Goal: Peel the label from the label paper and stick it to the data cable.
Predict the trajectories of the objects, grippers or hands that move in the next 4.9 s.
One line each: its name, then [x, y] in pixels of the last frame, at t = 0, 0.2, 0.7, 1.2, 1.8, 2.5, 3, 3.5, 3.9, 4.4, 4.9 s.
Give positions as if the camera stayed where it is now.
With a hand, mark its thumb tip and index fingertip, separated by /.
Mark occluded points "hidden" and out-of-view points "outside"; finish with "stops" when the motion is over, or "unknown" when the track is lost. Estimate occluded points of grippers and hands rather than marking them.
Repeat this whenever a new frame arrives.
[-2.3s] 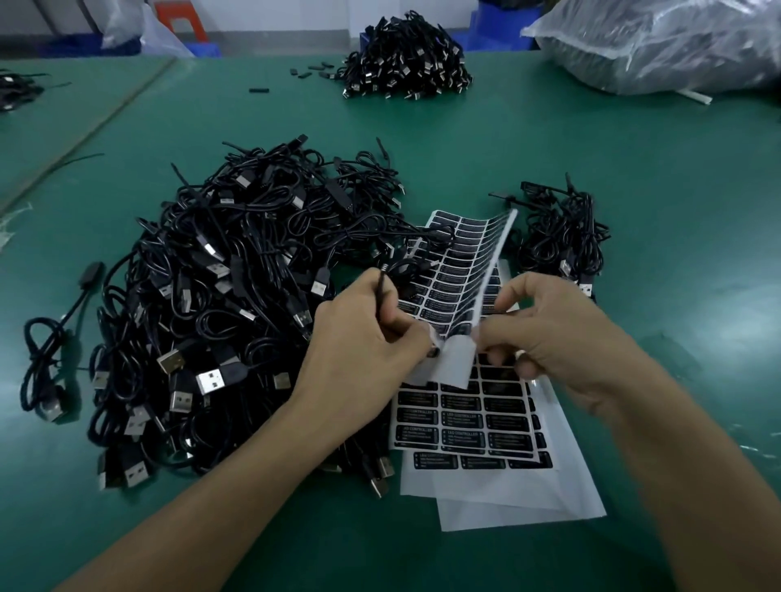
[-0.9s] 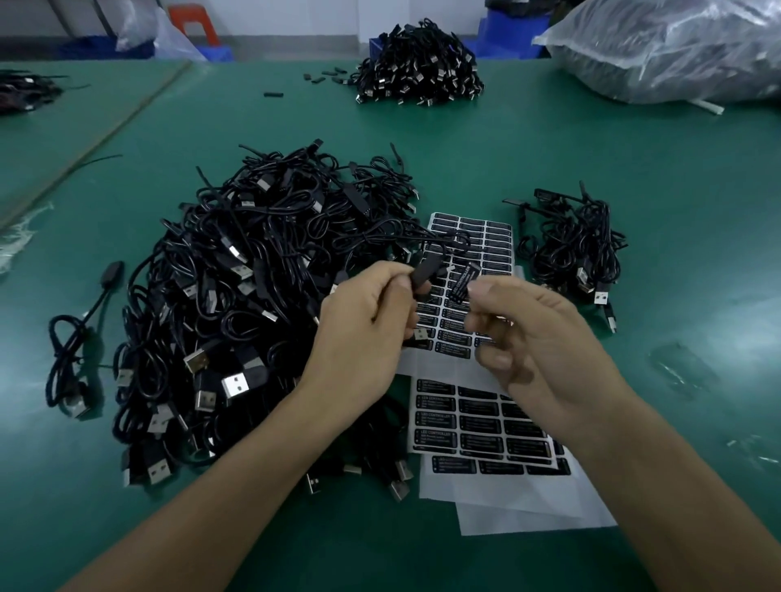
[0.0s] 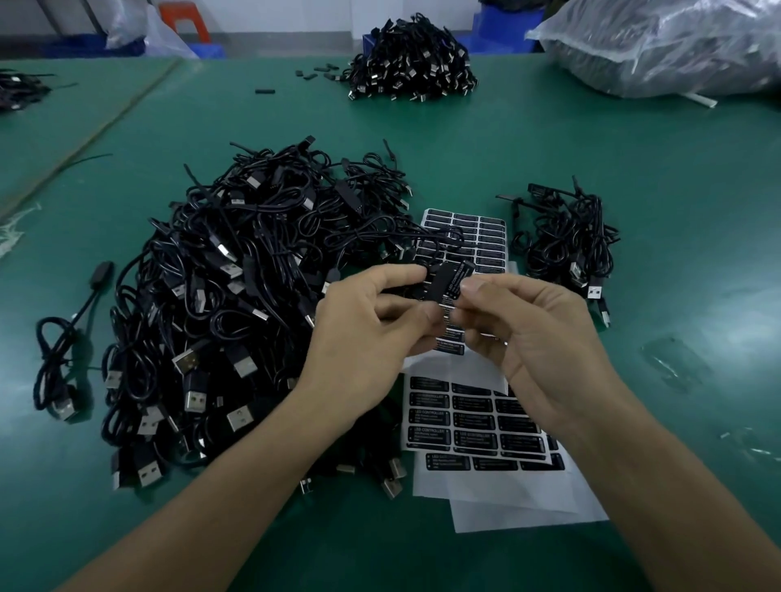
black USB data cable: [436, 290] [440, 301] stops
small black label: [458, 280] [449, 285] [445, 291] [449, 289] [449, 279] [446, 279] [448, 290] [460, 271] [457, 278] [449, 289] [451, 288]
left hand: [437, 306]/[426, 272] [442, 317]/[447, 294] [446, 320]/[451, 296] [449, 319]/[448, 298] [447, 314]/[457, 296] [430, 291]/[447, 298] [453, 318]/[448, 306] [454, 314]/[440, 279] [452, 316]/[443, 285] stops
right hand: [459, 289]/[454, 290] [452, 293]/[447, 294] [445, 294]/[442, 298] [449, 294]/[449, 301] [451, 289]/[446, 293] [461, 277]/[457, 279] [458, 281]/[453, 294] [476, 270]/[466, 279] [470, 275]/[462, 286] [462, 284]/[455, 292] [464, 282]/[457, 289]

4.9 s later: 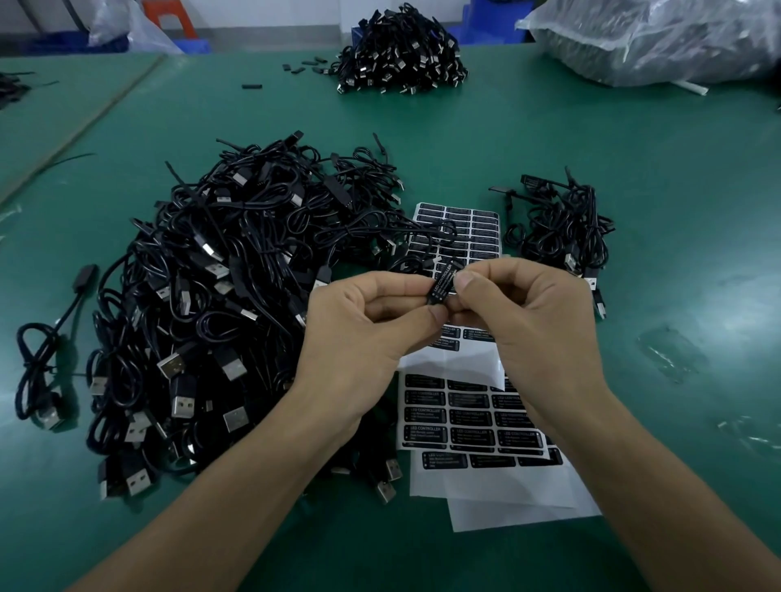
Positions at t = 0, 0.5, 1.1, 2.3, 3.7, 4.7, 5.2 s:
left hand: [446, 314]/[436, 286] [448, 315]/[439, 287] [453, 311]/[445, 292] [441, 307]/[444, 294] [442, 299]/[444, 288] [446, 316]/[434, 282] [450, 317]/[434, 282]

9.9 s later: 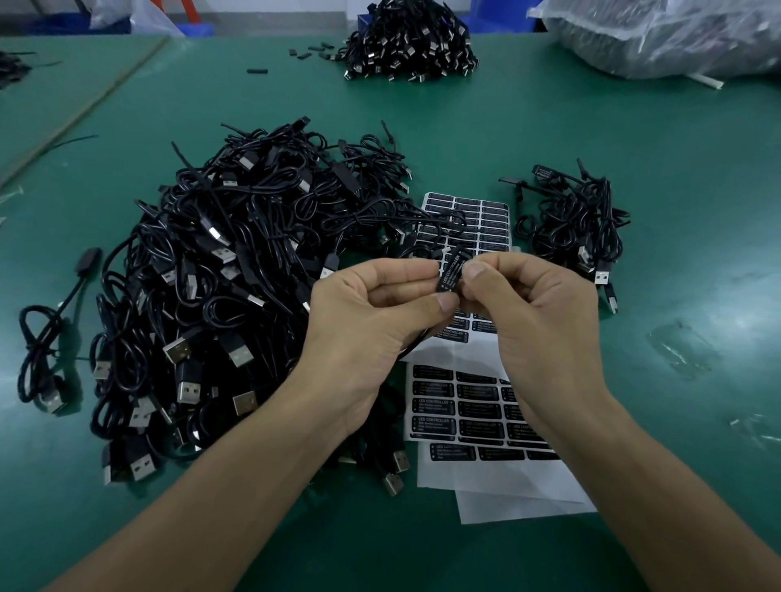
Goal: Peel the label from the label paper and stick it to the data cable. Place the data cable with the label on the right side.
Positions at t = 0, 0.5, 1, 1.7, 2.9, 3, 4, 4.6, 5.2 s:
sheet of black labels: [469, 239] [469, 239] [469, 239] [469, 239] [469, 239] [469, 239] [469, 239] [455, 255] [457, 270]
black USB data cable: [444, 289] [446, 288] [443, 291] [450, 286] [393, 307] [442, 297] [576, 232] hidden hidden
small black label: [450, 273] [451, 272] [449, 276] [464, 267] [310, 211] [309, 206] hidden hidden hidden
black USB data cable: hidden hidden hidden hidden hidden hidden hidden [378, 200] [381, 285]
left hand: [459, 305]/[442, 271] [462, 301]/[449, 269] [464, 304]/[453, 277] [467, 295]/[456, 273] [295, 165]/[322, 201] [276, 162]/[326, 201] [397, 317]/[391, 290] [372, 203]/[367, 213] [386, 301]/[367, 243]
right hand: [464, 265]/[457, 275] [463, 264]/[453, 273] [460, 269]/[457, 273] [442, 276]/[456, 251] [402, 323]/[404, 338] [438, 299]/[431, 315] [440, 274]/[437, 263] [425, 308]/[419, 298] [442, 310]/[456, 259]

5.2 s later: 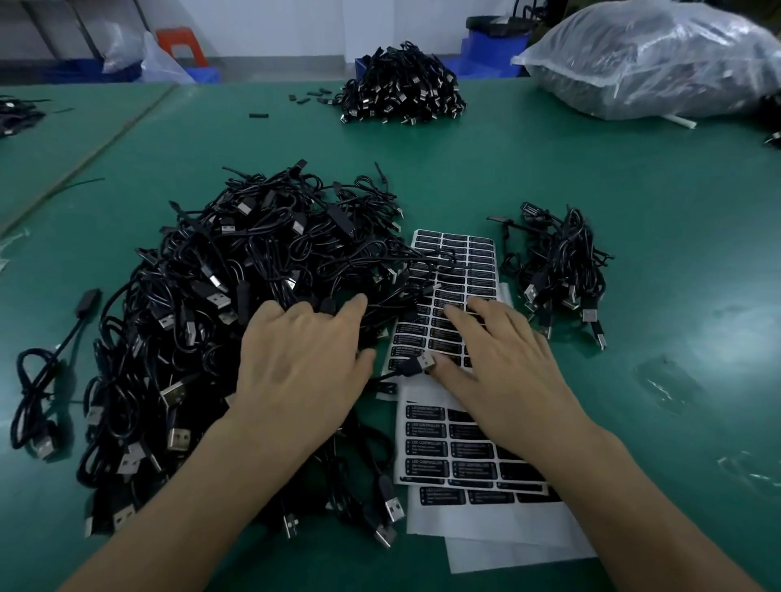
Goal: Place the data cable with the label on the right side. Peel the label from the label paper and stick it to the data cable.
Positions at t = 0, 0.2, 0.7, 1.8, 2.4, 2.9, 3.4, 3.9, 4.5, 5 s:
sheet of black labels: [444, 311] [451, 314] [453, 294] [453, 294] [453, 294] [453, 294] [461, 307] stops
black USB data cable: [372, 323] [383, 319] [399, 320] [386, 291] [415, 313] [411, 321] [433, 348] stops
small black label: hidden hidden hidden hidden [492, 362] [492, 362] hidden hidden [482, 336] [463, 346]
left hand: [377, 340]/[359, 284] [379, 336]/[356, 323] [389, 325]/[370, 330] [342, 256]/[382, 284] [393, 257]/[411, 307] [423, 349]/[409, 364] [411, 421]/[448, 379] [435, 352]/[431, 350] [476, 364]/[447, 362] [453, 352]/[449, 360]
right hand: [432, 349]/[445, 296] [438, 347]/[452, 291] [434, 334]/[430, 300] [436, 316]/[430, 321] [506, 305]/[484, 307] [520, 289]/[508, 291] [473, 355]/[505, 303] [471, 345]/[484, 359] [462, 342]/[474, 361] [460, 353]/[482, 372]

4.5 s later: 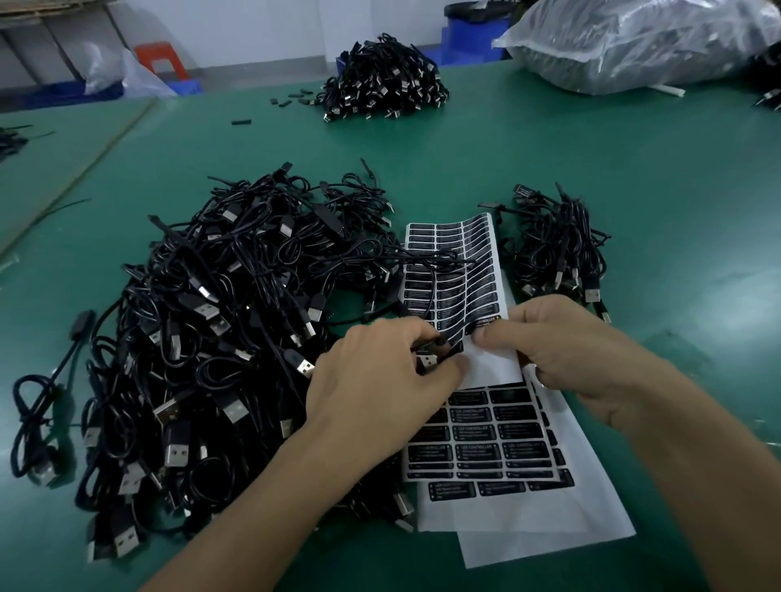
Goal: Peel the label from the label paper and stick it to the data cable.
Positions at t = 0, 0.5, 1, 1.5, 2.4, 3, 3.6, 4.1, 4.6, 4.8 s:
black USB data cable: [425, 344] [427, 341] [401, 315] [406, 316] [383, 293] [355, 292] [356, 295] [367, 301] [361, 303] [354, 302]
small black label: [481, 325] [462, 337] [440, 335] [442, 331] [448, 314] [436, 321] [430, 302] [436, 311] [436, 347] [432, 337]
left hand: [476, 353]/[448, 354] [452, 344]/[449, 352] [425, 316]/[439, 335] [437, 314]/[442, 320] [382, 290]/[392, 326] [423, 317]/[368, 309] [426, 324]/[368, 312] [439, 339]/[381, 322] [435, 338]/[371, 325] [431, 330]/[362, 324]
right hand: [460, 333]/[475, 351] [460, 344]/[484, 361] [487, 294]/[505, 287] [435, 339]/[440, 349] [461, 292]/[473, 314] [450, 307]/[466, 314] [451, 297]/[450, 323] [444, 313]/[443, 320] [426, 350]/[433, 363] [427, 348]/[431, 347]

